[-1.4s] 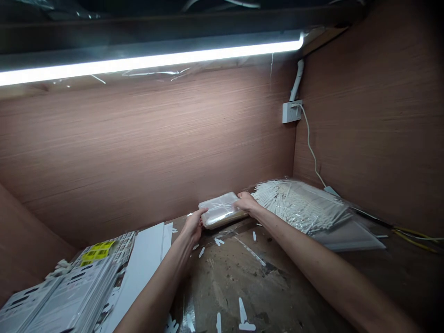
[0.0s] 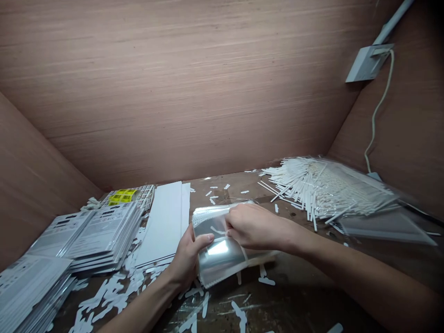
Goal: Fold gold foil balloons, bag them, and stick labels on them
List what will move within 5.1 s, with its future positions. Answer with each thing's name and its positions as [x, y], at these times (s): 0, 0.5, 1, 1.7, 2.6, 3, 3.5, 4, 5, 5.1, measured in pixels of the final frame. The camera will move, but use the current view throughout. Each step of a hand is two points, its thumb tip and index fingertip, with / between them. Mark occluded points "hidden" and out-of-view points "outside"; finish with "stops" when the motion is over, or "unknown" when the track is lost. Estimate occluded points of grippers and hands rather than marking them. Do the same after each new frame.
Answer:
stack of clear plastic bags: [225, 245] [225, 246] [225, 244] [225, 239] [231, 241] [230, 242] [236, 241] [236, 240] [231, 247] [230, 243]
thin white tie band: [223, 232] [234, 239] [235, 236] [232, 229] [234, 228] [236, 232] [241, 213] [239, 230] [237, 236] [238, 234]
right hand: [230, 232]/[236, 236] [235, 231]/[239, 234] [230, 222]/[240, 232] [226, 211]/[231, 221] [234, 214]/[235, 220] [235, 220]/[236, 230] [254, 179]/[253, 183] [276, 167]/[271, 166] [221, 226]/[214, 202] [231, 227]/[228, 188]

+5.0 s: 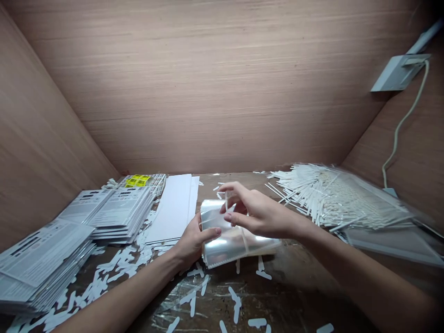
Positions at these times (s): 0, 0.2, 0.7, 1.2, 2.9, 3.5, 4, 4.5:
stack of clear plastic bags: [232, 236] [232, 233] [231, 227] [231, 223] [234, 238] [239, 251] [237, 260] [226, 229]
thin white tie band: [239, 227] [240, 227] [266, 216] [320, 146] [362, 247] hidden hidden hidden
left hand: [222, 229]/[219, 212] [222, 229]/[218, 212] [215, 224]/[216, 213] [209, 220]/[214, 213] [216, 227]/[215, 219] [220, 232]/[223, 222] [216, 227]/[224, 221] [198, 201]/[217, 205]
right hand: [226, 214]/[222, 193] [234, 219]/[235, 183] [269, 185]/[259, 175] [332, 137]/[331, 130] [386, 157]/[399, 151] [246, 240]/[228, 215] [237, 235]/[230, 229] [227, 206]/[230, 209]

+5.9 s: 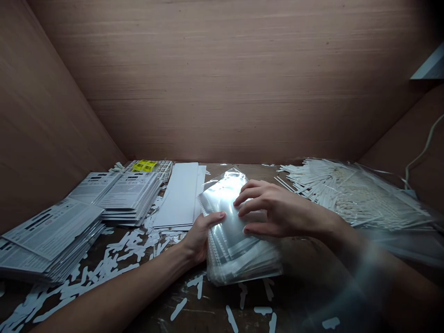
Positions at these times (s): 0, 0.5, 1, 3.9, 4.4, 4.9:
stack of clear plastic bags: [237, 231] [238, 232] [236, 229] [224, 236] [240, 247] [218, 195]
right hand: [243, 230]/[241, 225] [241, 226]/[242, 223] [250, 226]/[239, 211] [245, 225]/[237, 208] [262, 225]/[249, 228] [255, 200]/[253, 196]

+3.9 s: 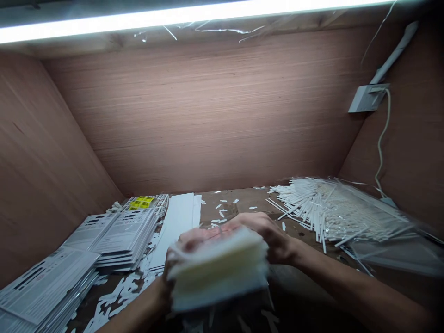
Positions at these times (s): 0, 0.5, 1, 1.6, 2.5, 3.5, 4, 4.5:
stack of clear plastic bags: [219, 268] [231, 276] [210, 227] [236, 233] [259, 302] [211, 231] [210, 227] [213, 232]
right hand: [237, 254]/[229, 238] [246, 252]/[233, 256] [242, 228]/[239, 225] [231, 273]/[223, 249] [235, 235]/[225, 237] [232, 254]/[221, 224] [233, 252]/[228, 218] [231, 246]/[224, 216]

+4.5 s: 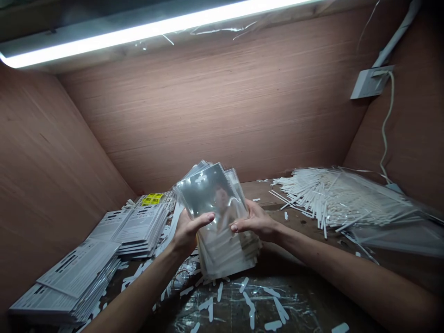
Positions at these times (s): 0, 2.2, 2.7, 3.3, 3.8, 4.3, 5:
stack of clear plastic bags: [217, 220] [217, 220] [217, 219] [217, 218] [216, 216] [216, 217] [232, 214]
single clear plastic bag: hidden hidden hidden hidden [255, 312] [255, 313] [298, 247]
left hand: [216, 215]/[212, 202] [215, 233]/[197, 210] [215, 233]/[198, 210] [223, 240]/[201, 213] [222, 233]/[213, 222] [222, 234]/[214, 227] [233, 211]/[228, 202]
right hand: [233, 231]/[227, 207] [230, 236]/[227, 209] [229, 239]/[228, 197] [226, 235]/[225, 204] unknown

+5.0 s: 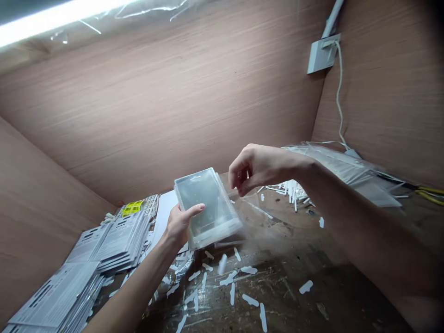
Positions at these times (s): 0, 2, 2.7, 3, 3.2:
stack of clear plastic bags: [207, 209] [205, 191] stops
single clear plastic bag: [253, 231] [256, 177] [245, 203] [241, 207] [240, 211]
left hand: [204, 207]/[202, 198] [197, 166]/[199, 170] [229, 239]/[227, 215] [227, 227]/[227, 224] [228, 236]/[225, 228]
right hand: [237, 199]/[233, 192] [247, 152]/[239, 147] [233, 169]/[226, 165] [231, 173]/[224, 169] [232, 174]/[223, 170]

